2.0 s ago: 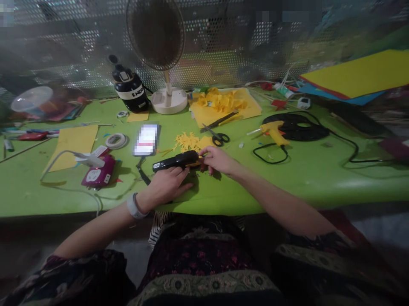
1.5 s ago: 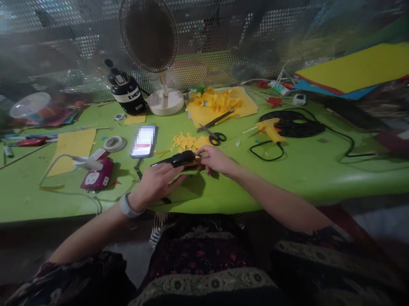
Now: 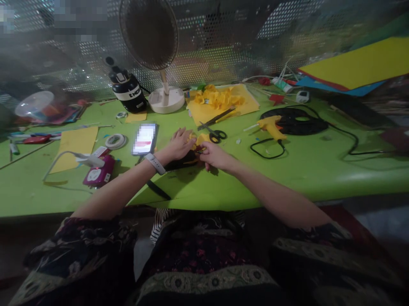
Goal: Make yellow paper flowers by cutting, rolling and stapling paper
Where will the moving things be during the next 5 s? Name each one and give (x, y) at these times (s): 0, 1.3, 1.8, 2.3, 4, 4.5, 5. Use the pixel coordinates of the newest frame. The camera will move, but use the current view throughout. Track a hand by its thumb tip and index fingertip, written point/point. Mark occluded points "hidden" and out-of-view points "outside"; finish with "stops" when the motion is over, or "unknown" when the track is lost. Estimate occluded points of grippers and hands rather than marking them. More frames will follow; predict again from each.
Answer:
right hand: (197, 159)/(196, 152) (197, 159)/(196, 152) (197, 158)/(195, 151) (198, 158)/(196, 152) (156, 139)/(172, 145) (162, 137)/(174, 146) (169, 123)/(169, 128)

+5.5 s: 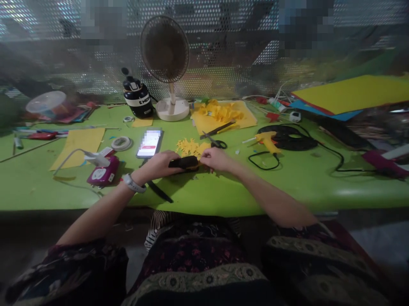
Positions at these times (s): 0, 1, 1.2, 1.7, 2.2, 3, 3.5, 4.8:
black stapler: (181, 163) (181, 162) (182, 163) (181, 163) (173, 128) (190, 121) (184, 123) (184, 123)
yellow paper flower: (199, 160) (197, 161) (196, 162) (196, 162) (213, 135) (208, 135) (198, 144) (197, 147)
left hand: (184, 170)/(181, 164) (181, 166)/(178, 161) (182, 171)/(179, 163) (180, 168)/(181, 160) (172, 134)/(169, 128) (189, 124)/(193, 119) (197, 142)/(194, 144) (193, 144)/(192, 146)
right hand: (200, 162)/(203, 164) (199, 170)/(199, 168) (198, 169)/(199, 168) (197, 168)/(199, 167) (213, 134)/(216, 138) (208, 139)/(210, 143) (197, 148)/(200, 152) (197, 147)/(201, 152)

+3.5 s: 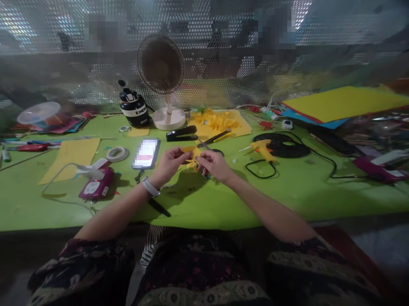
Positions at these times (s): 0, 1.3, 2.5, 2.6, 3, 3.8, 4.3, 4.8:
yellow paper flower: (195, 155) (194, 157) (196, 159) (196, 159) (197, 160) (198, 164) stops
left hand: (194, 153)/(191, 154) (191, 155)/(189, 156) (192, 158)/(192, 157) (193, 158)/(192, 157) (193, 158)/(193, 161) (195, 161)/(194, 166) (198, 167)/(197, 165) (198, 167)/(195, 168)

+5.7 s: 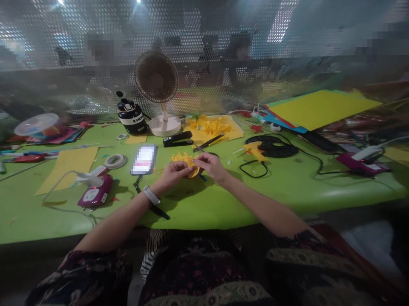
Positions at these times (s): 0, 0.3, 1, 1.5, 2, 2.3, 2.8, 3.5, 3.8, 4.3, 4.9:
yellow paper flower: (193, 169) (193, 167) (192, 161) (192, 161) (191, 160) (192, 161) (191, 163) stops
left hand: (195, 169)/(191, 175) (196, 171)/(196, 173) (189, 163)/(188, 162) (188, 162)/(188, 158) (188, 163)/(188, 157) (188, 164)/(190, 158) (189, 165)/(191, 158) (190, 164)/(191, 162) (189, 164)/(192, 161) (189, 164)/(190, 162) (187, 161)/(188, 160)
right hand: (191, 161)/(195, 165) (190, 162)/(195, 164) (195, 159)/(197, 162) (195, 161)/(196, 164) (195, 161)/(196, 162) (195, 160)/(196, 162) (195, 162)/(196, 154) (197, 161)/(192, 161) (197, 162)/(191, 161) (194, 166)/(186, 161) (191, 170)/(184, 156)

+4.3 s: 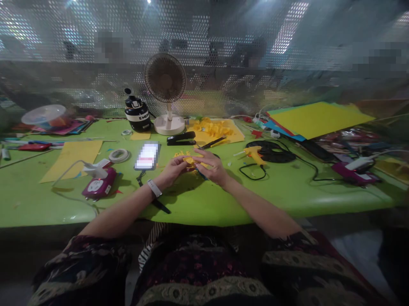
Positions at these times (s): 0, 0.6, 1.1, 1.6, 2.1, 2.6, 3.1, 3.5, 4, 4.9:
left hand: (192, 162)/(193, 160) (191, 159)/(191, 158) (191, 159)/(191, 159) (189, 159)/(192, 150) (189, 159)/(193, 154) (192, 162)/(193, 156) (186, 156)/(189, 150) (186, 155)/(190, 151) stops
right hand: (196, 164)/(190, 159) (193, 168)/(187, 154) (201, 155)/(196, 150) (200, 156)/(198, 154) (199, 157)/(197, 155) (199, 156)/(198, 155) stops

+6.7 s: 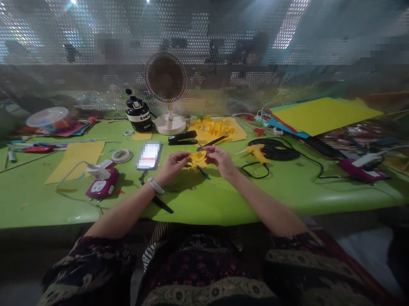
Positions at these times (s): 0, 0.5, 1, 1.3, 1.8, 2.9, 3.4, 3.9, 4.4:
left hand: (191, 159)/(192, 155) (191, 159)/(193, 156) (191, 159)/(192, 156) (190, 158)/(191, 155) (191, 159)/(193, 156) (190, 164)/(193, 164) (191, 165)/(194, 166) (193, 165)/(196, 165) (194, 167)/(197, 161)
right hand: (207, 155)/(204, 150) (207, 155)/(203, 151) (206, 155)/(203, 152) (207, 154)/(203, 152) (204, 157)/(200, 154) (201, 164)/(193, 160) (201, 164)/(196, 164) (200, 163)/(195, 165) (199, 166)/(195, 169)

